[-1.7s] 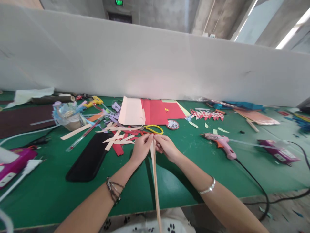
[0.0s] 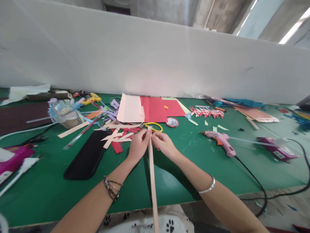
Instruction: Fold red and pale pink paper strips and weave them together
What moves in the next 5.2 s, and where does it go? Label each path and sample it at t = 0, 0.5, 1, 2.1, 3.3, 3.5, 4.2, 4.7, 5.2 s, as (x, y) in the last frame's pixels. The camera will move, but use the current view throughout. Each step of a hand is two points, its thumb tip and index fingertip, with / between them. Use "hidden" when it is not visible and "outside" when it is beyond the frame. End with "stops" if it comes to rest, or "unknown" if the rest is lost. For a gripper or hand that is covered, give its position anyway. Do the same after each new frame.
pale pink paper strip: (153, 176) (155, 176) (152, 177) (151, 176) (150, 172) (150, 172) (157, 171) (149, 173) (144, 174)
right hand: (143, 136)/(146, 142) (141, 140)/(141, 144) (141, 139)/(141, 144) (141, 141)/(141, 147) (141, 140)/(144, 145) (142, 137)/(147, 143) (144, 134)/(148, 142) (142, 133)/(145, 142) (146, 131)/(148, 140)

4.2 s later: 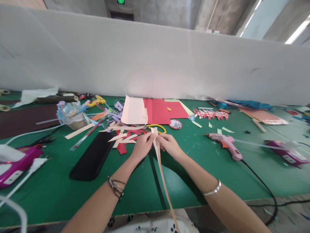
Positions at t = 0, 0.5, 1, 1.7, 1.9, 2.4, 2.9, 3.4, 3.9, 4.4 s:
pale pink paper strip: (162, 173) (153, 175) (148, 176) (156, 174) (156, 173) (158, 168) (158, 164) (160, 159) (158, 151) (158, 150)
left hand: (146, 134)/(144, 143) (147, 134)/(146, 143) (149, 134)/(146, 144) (145, 133)/(143, 143) (147, 133)/(145, 144) (147, 134)/(148, 147) (149, 134)/(147, 144) (149, 135)/(146, 144) (147, 133)/(146, 141) (150, 136)/(151, 141)

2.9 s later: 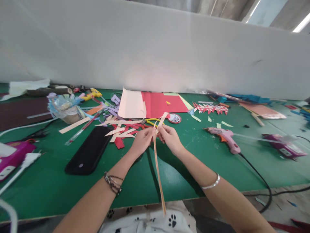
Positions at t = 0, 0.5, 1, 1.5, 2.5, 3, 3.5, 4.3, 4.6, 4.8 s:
pale pink paper strip: (156, 159) (158, 153) (157, 146) (156, 144) (153, 141) (153, 141) (154, 139) (157, 135) stops

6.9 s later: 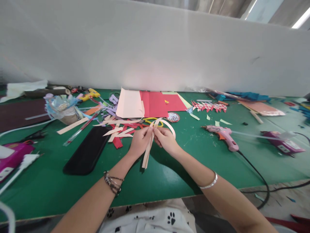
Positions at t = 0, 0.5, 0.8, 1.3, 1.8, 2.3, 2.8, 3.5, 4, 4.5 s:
pale pink paper strip: (157, 126) (159, 124) (159, 123) (159, 123) (163, 122) (162, 123) (167, 121) (168, 120) (165, 124) (165, 123)
left hand: (143, 127)/(141, 138) (145, 129)/(145, 139) (143, 127)/(140, 137) (144, 128)/(142, 138) (145, 129)/(143, 138) (143, 127)/(140, 136) (147, 130)/(144, 139) (148, 130)/(147, 138) (145, 129)/(146, 136) (144, 129)/(141, 136)

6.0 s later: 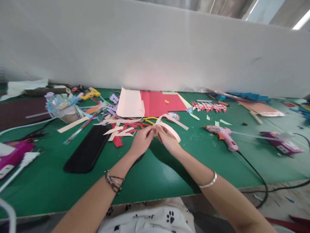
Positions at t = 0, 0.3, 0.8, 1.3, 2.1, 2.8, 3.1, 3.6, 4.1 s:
pale pink paper strip: (168, 127) (168, 126) (169, 126) (168, 127) (171, 126) (169, 120) (170, 117) (171, 100) (131, 84)
pale pink paper strip: hidden hidden hidden hidden (149, 115) (113, 117) (119, 124) (119, 119) (107, 121)
left hand: (146, 129)/(145, 137) (145, 128)/(142, 136) (146, 129)/(144, 138) (145, 127)/(143, 135) (138, 121)/(138, 130) (108, 118)/(108, 119) (119, 119)/(118, 123) (109, 114)/(115, 116) (119, 117)/(124, 124)
right hand: (146, 125)/(149, 134) (144, 126)/(146, 133) (146, 123)/(147, 133) (145, 124)/(147, 134) (152, 122)/(152, 130) (154, 121)/(154, 126) (156, 116)/(156, 125) (157, 100)/(158, 103) (127, 57)/(126, 62)

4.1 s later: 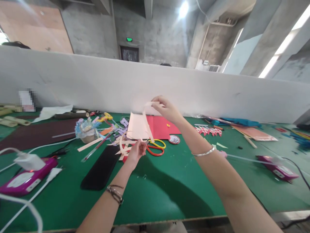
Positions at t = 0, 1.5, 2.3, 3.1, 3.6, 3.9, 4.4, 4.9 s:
pale pink paper strip: (145, 118) (152, 131) stops
creased red paper sheet: (159, 127) hidden (172, 116) (160, 169) (156, 168) (158, 166) (158, 165) (159, 167)
left hand: (132, 138)/(136, 144) (118, 139)/(121, 139) (128, 138)/(128, 136) (151, 196)/(155, 185) (154, 186)/(152, 188) (146, 188)/(147, 190) (144, 189)/(143, 191) (139, 192)/(136, 198)

